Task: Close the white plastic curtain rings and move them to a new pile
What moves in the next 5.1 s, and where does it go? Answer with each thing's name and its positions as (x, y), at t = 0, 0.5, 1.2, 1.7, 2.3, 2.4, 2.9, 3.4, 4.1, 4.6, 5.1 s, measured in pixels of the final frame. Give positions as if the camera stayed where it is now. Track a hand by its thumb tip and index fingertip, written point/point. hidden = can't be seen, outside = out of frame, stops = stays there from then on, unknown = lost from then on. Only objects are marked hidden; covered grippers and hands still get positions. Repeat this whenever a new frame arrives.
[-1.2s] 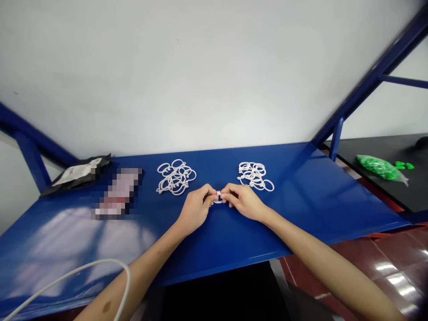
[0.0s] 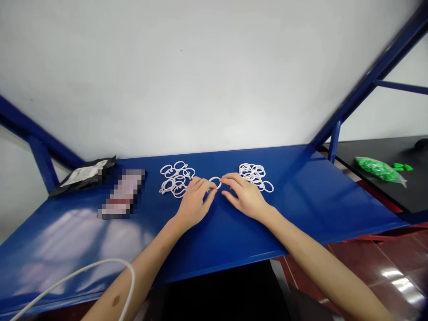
white curtain ring: (214, 183) (218, 193) (219, 197) (217, 200) (220, 194) (220, 196) (219, 204) (218, 198) hidden hidden hidden
white curtain ring: hidden hidden hidden hidden hidden hidden hidden hidden (202, 178) (218, 194) (219, 200)
left hand: (214, 189)/(216, 191) (217, 190)/(216, 186) (216, 193)/(216, 201) (211, 198)/(215, 206) (218, 191)/(217, 197) (218, 190)/(216, 199) (218, 201)/(215, 209) (214, 194)/(217, 196) (204, 184)/(205, 183) (216, 190)/(217, 190) (214, 195)/(216, 201)
right hand: (225, 190)/(220, 182) (221, 193)/(220, 194) (221, 193)/(222, 199) (219, 200)/(222, 205) (222, 188)/(220, 193) (221, 190)/(220, 195) (219, 200)/(221, 208) (220, 194)/(220, 198) (230, 184)/(224, 176) (220, 192)/(219, 196) (220, 197)/(221, 202)

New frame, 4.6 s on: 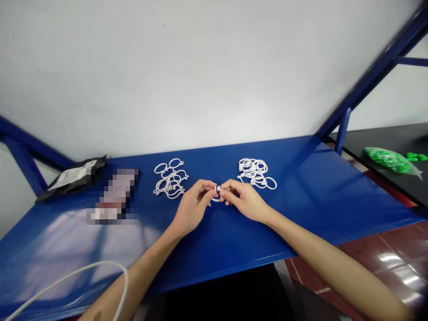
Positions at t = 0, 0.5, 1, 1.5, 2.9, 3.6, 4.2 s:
white curtain ring: (217, 193) (219, 199) (234, 175) hidden hidden hidden hidden
white curtain ring: hidden hidden hidden (207, 181) (219, 204) (238, 169) hidden
left hand: (215, 190)/(216, 188) (213, 194)/(216, 200) (198, 181)/(196, 175) (208, 184)/(209, 185) (212, 201)/(214, 209) (191, 183)/(185, 178) (202, 187)/(204, 185)
right hand: (220, 192)/(219, 195) (220, 196)/(220, 202) (231, 179)/(232, 180) (228, 184)/(222, 174) (221, 199)/(221, 205) (236, 174)/(237, 176) (224, 191)/(218, 182)

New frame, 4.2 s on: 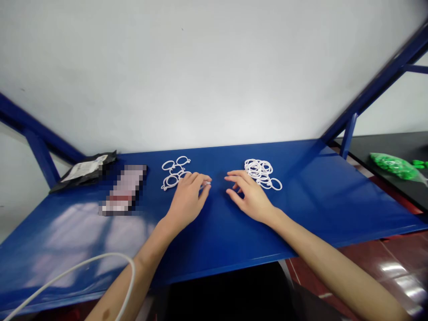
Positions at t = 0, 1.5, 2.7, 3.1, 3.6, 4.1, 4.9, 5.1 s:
white curtain ring: (205, 183) (225, 195) hidden hidden hidden hidden hidden hidden
white curtain ring: hidden (185, 188) (223, 197) (225, 202) (246, 167) (237, 174) stops
white curtain ring: hidden hidden hidden hidden hidden (219, 187) (222, 196) (221, 199)
white curtain ring: hidden hidden hidden hidden hidden (213, 184) (216, 204) (213, 195)
left hand: (208, 185)/(210, 184) (221, 191)/(220, 188) (221, 190)/(221, 191) (223, 196)/(224, 200) (197, 185)/(201, 176) (214, 191)/(218, 193) (214, 194)/(214, 198) (208, 189)/(208, 193)
right hand: (230, 190)/(224, 181) (226, 190)/(227, 194) (226, 191)/(225, 196) (228, 195)/(229, 204) (243, 172)/(244, 173) (229, 190)/(222, 183) (224, 193)/(223, 195) (222, 200)/(221, 202)

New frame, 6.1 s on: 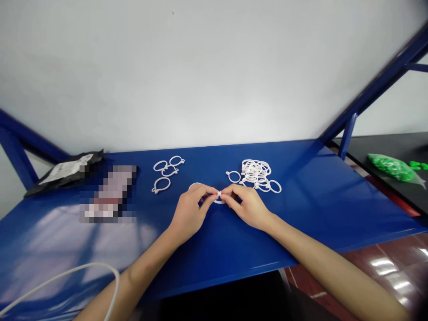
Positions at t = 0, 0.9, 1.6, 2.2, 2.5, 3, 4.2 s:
white curtain ring: (219, 198) (220, 206) (237, 178) hidden hidden hidden hidden
white curtain ring: (195, 187) (195, 187) (203, 195) (218, 200) (218, 205) (237, 165) (232, 167)
white curtain ring: (160, 166) (160, 166) (160, 166) (160, 166) (160, 166) (160, 166) (214, 200)
left hand: (214, 193)/(218, 196) (215, 204)/(218, 211) (202, 195)/(201, 198) (212, 196)/(217, 200) (210, 201)/(216, 208) (186, 177)/(180, 166) (217, 195)/(218, 192)
right hand: (221, 195)/(220, 199) (221, 206)/(222, 214) (235, 179)/(232, 177) (219, 198)/(219, 202) (219, 203)/(218, 208) (238, 171)/(234, 171) (214, 200)/(216, 201)

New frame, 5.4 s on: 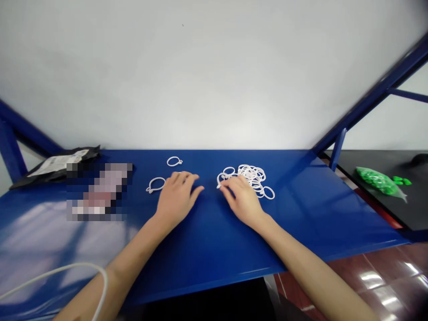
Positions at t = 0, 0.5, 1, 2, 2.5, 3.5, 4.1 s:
white curtain ring: hidden (188, 179) (214, 195) (216, 206) (242, 168) hidden hidden
white curtain ring: (174, 161) (174, 161) (174, 161) (174, 161) (174, 161) (214, 193) (215, 200)
left hand: (200, 187)/(197, 180) (188, 184)/(187, 186) (209, 194)/(210, 199) (207, 206)/(213, 211) (177, 172)/(174, 167) (211, 194)/(214, 194) (210, 199)/(215, 202)
right hand: (223, 187)/(219, 188) (240, 174)/(237, 172) (215, 197)/(213, 196) (216, 206)/(213, 211) (242, 174)/(237, 172) (218, 195)/(216, 197) (216, 201)/(216, 205)

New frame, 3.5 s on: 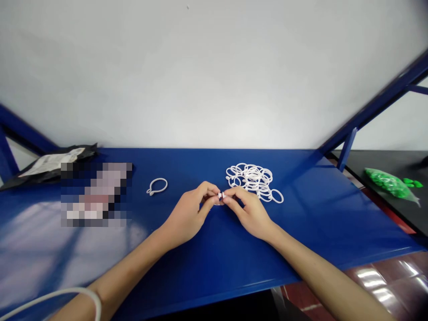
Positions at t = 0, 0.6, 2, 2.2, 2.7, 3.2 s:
white curtain ring: (158, 185) (158, 185) (218, 199) (217, 206) (217, 204) (219, 211)
left hand: (217, 197)/(219, 197) (215, 202)/(220, 205) (215, 196)/(211, 200) (215, 201)/(214, 200) (217, 198)/(216, 200) (215, 206)/(215, 212)
right hand: (223, 199)/(221, 200) (222, 205)/(221, 209) (224, 198)/(221, 200) (222, 201)/(219, 199) (221, 203)/(221, 209) (222, 209)/(222, 216)

